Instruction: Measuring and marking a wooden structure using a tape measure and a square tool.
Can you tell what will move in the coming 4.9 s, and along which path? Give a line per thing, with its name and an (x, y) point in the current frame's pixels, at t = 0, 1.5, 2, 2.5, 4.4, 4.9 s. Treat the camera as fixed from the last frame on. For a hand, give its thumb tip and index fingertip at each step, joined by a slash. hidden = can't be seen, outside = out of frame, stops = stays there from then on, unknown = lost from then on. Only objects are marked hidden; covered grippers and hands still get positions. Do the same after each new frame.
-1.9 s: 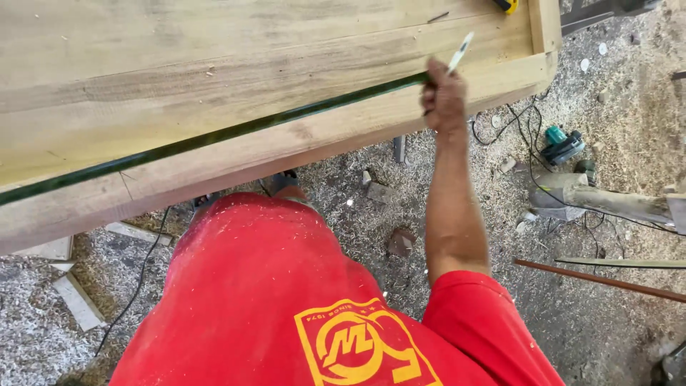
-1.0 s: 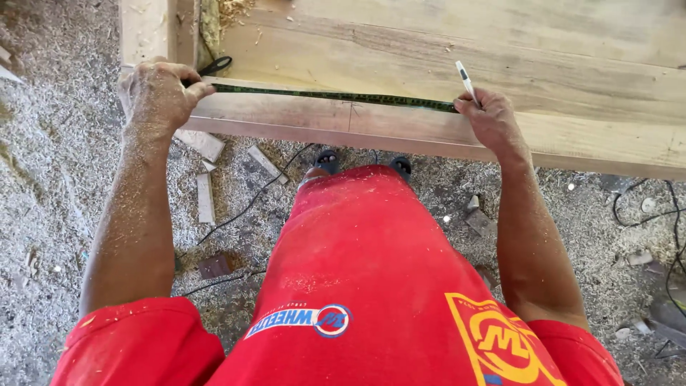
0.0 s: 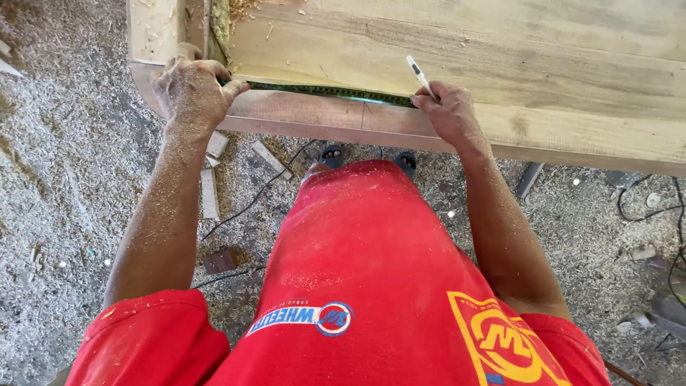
black tape measure with green blade: (316, 90) (288, 103) (289, 81) (289, 57) (358, 142) (355, 143)
white marking pen: (420, 77) (454, 148) (402, 164) (498, 171) (542, 156) (527, 151)
left hand: (248, 90)/(227, 78) (214, 107)/(187, 94) unknown
right hand: (417, 99)/(419, 99) (438, 124)/(432, 117) (396, 140)/(396, 130) (491, 146)/(485, 140) (518, 154)/(516, 171) (500, 152)/(507, 173)

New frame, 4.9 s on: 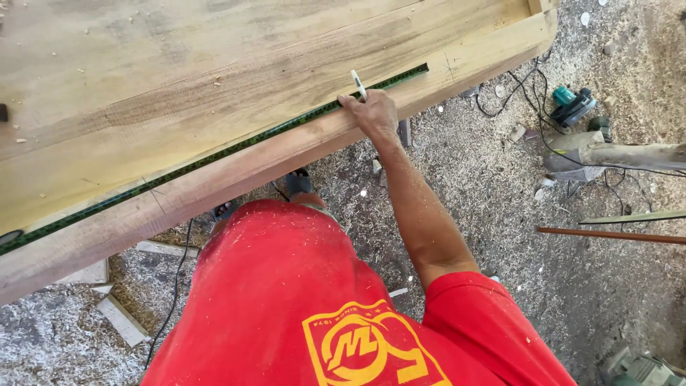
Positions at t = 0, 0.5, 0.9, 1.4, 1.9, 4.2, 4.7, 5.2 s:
black tape measure with green blade: (214, 157) (201, 152) (237, 127) (235, 124) (239, 120) (318, 82) (486, 202) (546, 271)
white marking pen: (359, 86) (351, 79) (376, 78) (374, 74) (376, 75) hidden hidden hidden
right hand: (340, 98)/(358, 112) (335, 99)/(352, 112) (356, 91)/(372, 102) stops

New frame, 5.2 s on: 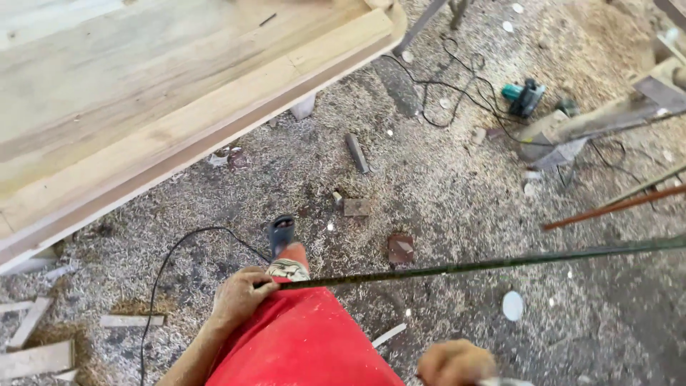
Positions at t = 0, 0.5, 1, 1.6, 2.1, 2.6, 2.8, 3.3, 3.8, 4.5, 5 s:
black tape measure with green blade: (461, 267) (457, 179) (355, 162) (387, 182) (362, 163) (352, 137) (342, 119) (340, 96) (336, 96) (328, 95) (327, 97)
white marking pen: hidden (408, 235) (368, 171) (363, 160) (355, 129) (350, 99) (339, 83) (333, 59) (334, 57) (326, 57) (326, 58)
left hand: (275, 287)/(273, 283) (299, 241)/(299, 242) (354, 184)/(355, 183) (285, 172)/(275, 172) (238, 135)/(214, 127) (245, 135)/(209, 124) (248, 138)/(206, 128) (249, 140)/(204, 132) (249, 143)/(202, 132) (246, 141)/(199, 131) (244, 140)/(197, 131)
right hand: (445, 385)/(449, 385) (385, 243)/(379, 248) (355, 170)/(350, 179) (356, 166)/(362, 180) (343, 137)/(342, 149) (337, 106)/(336, 118) (326, 92)/(324, 101) (323, 67)/(325, 78) (322, 59)/(326, 77) (315, 62)/(318, 77) (315, 64)/(315, 77)

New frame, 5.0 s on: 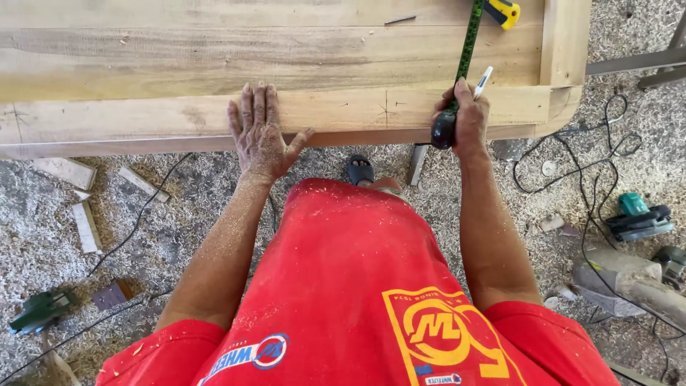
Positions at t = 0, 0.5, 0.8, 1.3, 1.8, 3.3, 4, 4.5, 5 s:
black tape measure with green blade: (443, 129) (451, 131) (450, 131) (453, 136) (447, 151) (422, 112) (249, 85) (146, 86) (146, 86)
white marking pen: (482, 83) (480, 87) (481, 85) (489, 86) (520, 92) (423, 36) (320, 7) outside (294, 68)
left hand: (311, 131)/(267, 87) (312, 130)/(269, 88) (313, 129)/(269, 88) (314, 131)/(272, 89) (335, 128)/(298, 81) (305, 146)/(263, 103) (250, 283)/(220, 284) outside (7, 42)/outside
right hand: (463, 79)/(449, 95) (459, 83)/(448, 99) (461, 80)/(452, 102) (467, 85)/(457, 104) (499, 93)/(494, 102) (406, 51)/(403, 66) (320, 16)/(330, 16) outside unknown

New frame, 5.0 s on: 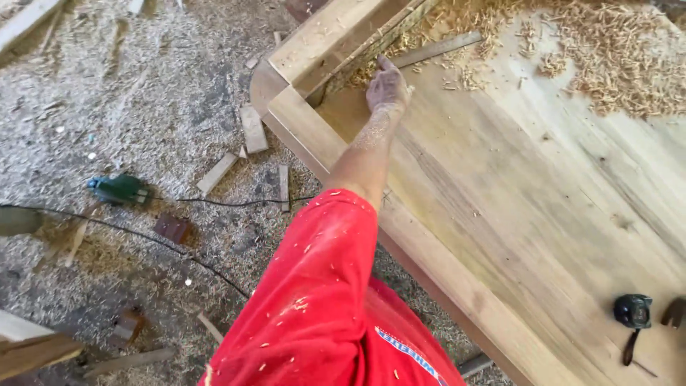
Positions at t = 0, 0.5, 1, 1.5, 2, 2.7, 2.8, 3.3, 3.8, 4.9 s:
white marking pen: (575, 262) (512, 318) (446, 281) (441, 277) (443, 270) (475, 271) (470, 269) (451, 277) (439, 297) (555, 385)
metal try square with black handle: (423, 53) (423, 130) (422, 221) (442, 220) (445, 214) (445, 213) (443, 213) (445, 211) (437, 200) (540, 310)

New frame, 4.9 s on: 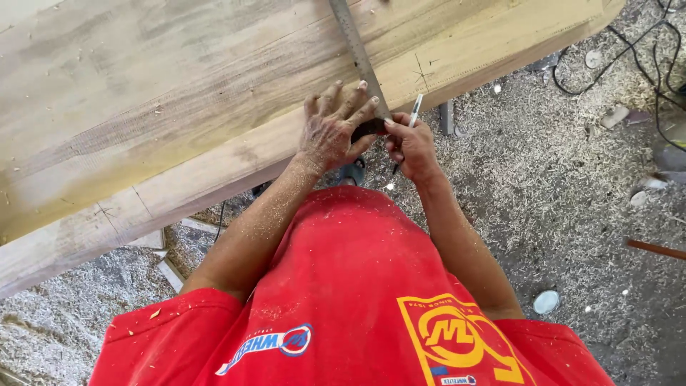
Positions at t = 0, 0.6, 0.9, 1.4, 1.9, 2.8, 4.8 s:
white marking pen: (414, 114) (421, 109) (409, 79) (428, 125) (397, 128) (319, 193) (385, 193)
metal try square with black handle: (362, 64) (357, 69) (356, 65) (352, 66) (354, 75) (250, 164) (326, 157)
left hand: (372, 141)/(374, 102) (369, 144)/(372, 103) (364, 149)/(369, 104) (362, 149)/(366, 106) (357, 152)/(350, 103) unknown
right hand: (388, 121)/(385, 119) (407, 107)/(401, 135) (386, 64)/(380, 69) (406, 120)/(406, 144) (380, 124)/(370, 141) (295, 192)/(291, 203) (364, 190)/(357, 198)

